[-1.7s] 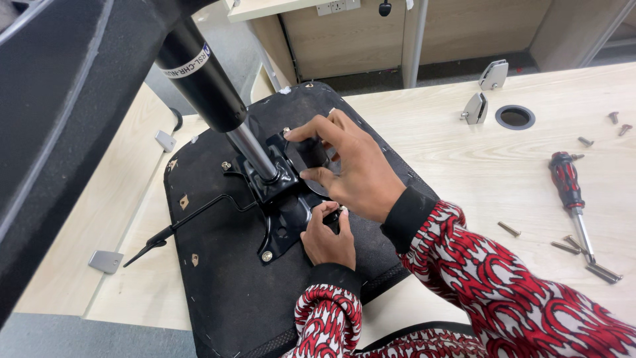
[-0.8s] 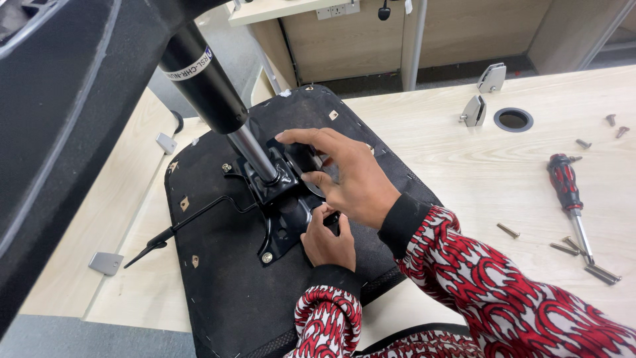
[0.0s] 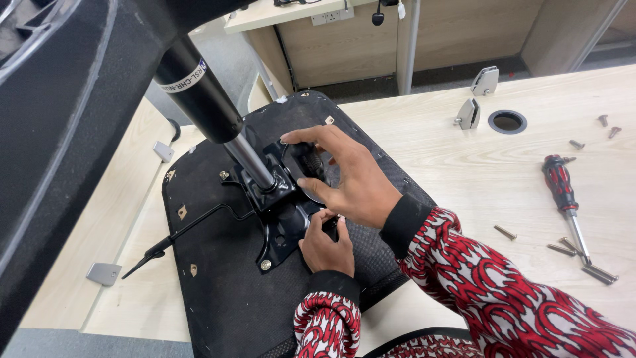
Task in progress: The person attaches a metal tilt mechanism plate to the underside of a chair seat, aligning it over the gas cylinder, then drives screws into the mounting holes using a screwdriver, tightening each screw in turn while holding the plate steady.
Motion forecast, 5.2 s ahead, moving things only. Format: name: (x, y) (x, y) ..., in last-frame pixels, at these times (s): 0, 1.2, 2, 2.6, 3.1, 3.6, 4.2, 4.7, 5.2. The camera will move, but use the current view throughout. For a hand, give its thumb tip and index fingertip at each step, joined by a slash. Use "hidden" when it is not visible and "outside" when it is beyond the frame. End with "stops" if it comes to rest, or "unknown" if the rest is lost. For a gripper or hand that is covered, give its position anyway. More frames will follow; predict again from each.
right hand: (304, 188)/(289, 141) (304, 179)/(292, 132) (296, 181)/(292, 140) (301, 181)/(294, 136) (295, 187)/(289, 147) (304, 186)/(304, 147) (300, 189)/(290, 140) (301, 187)/(294, 141) (304, 186)/(300, 137)

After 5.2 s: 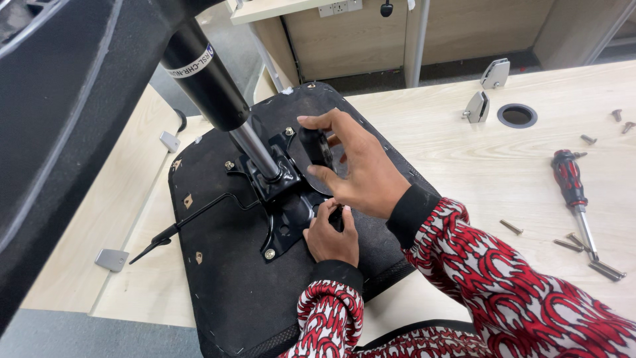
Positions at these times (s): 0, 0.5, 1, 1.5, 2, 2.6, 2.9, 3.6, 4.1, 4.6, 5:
right hand: (311, 174)/(307, 125) (309, 172)/(304, 124) (308, 172)/(310, 129) (312, 168)/(314, 127) (314, 169)/(315, 129) (307, 172)/(306, 131) (307, 170)/(303, 127) (302, 175)/(294, 127) (305, 173)/(293, 127) (305, 172)/(297, 129) (297, 177)/(292, 137)

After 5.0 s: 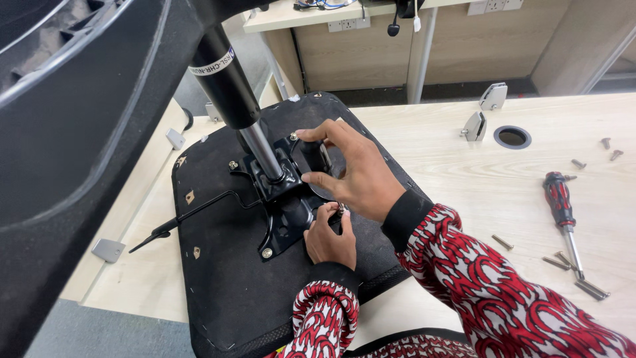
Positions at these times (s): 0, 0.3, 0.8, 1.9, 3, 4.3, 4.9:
right hand: (305, 179)/(304, 141) (308, 181)/(305, 142) (307, 174)/(315, 139) (326, 170)/(321, 132) (313, 184)/(302, 144) (311, 172)/(313, 135) (317, 177)/(313, 137)

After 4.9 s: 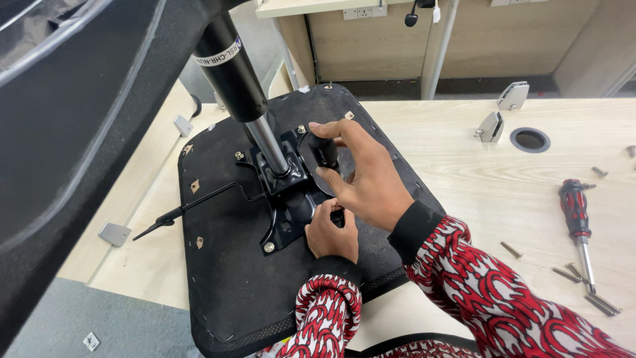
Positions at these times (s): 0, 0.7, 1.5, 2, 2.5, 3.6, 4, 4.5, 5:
black-handled screwdriver: (327, 157) (325, 160) (339, 153) (327, 156) (321, 166) (333, 152) (324, 155) (341, 149) (341, 151)
right hand: (318, 172)/(316, 130) (316, 172)/(317, 135) (324, 163)/(334, 120) (317, 173)/(320, 133) (307, 179)/(307, 142) (321, 168)/(320, 124) (321, 176)/(307, 131) (329, 163)/(332, 121) (326, 165)/(334, 122)

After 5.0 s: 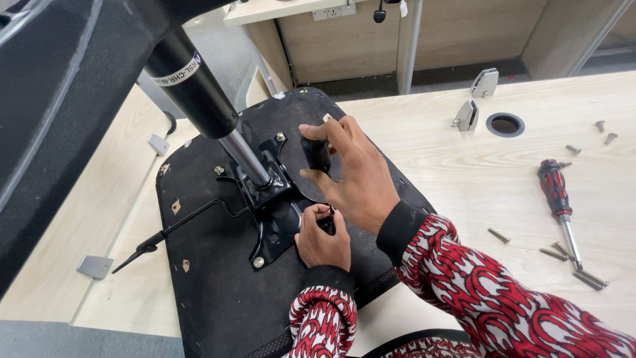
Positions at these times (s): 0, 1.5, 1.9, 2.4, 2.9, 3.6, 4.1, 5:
right hand: (304, 176)/(307, 131) (296, 182)/(295, 136) (295, 175)/(307, 134) (314, 171)/(324, 130) (325, 167)/(320, 125) (326, 166)/(298, 132) (332, 165)/(321, 134) (302, 186)/(300, 147)

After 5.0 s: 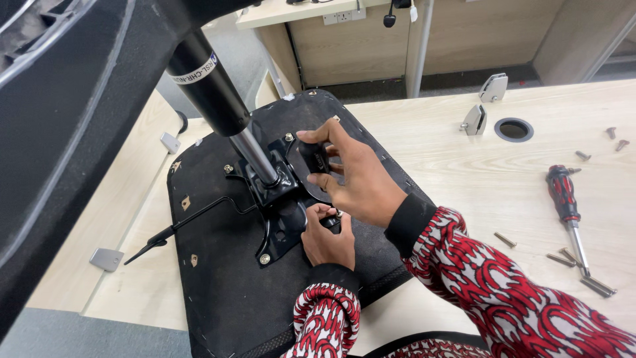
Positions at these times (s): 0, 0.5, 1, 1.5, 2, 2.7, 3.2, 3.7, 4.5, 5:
right hand: (311, 182)/(309, 143) (311, 186)/(300, 145) (303, 190)/(301, 149) (303, 183)/(303, 146) (306, 180)/(304, 138) (308, 182)/(304, 144) (309, 183)/(303, 141) (321, 178)/(304, 141) (310, 170)/(311, 129) (309, 181)/(305, 138)

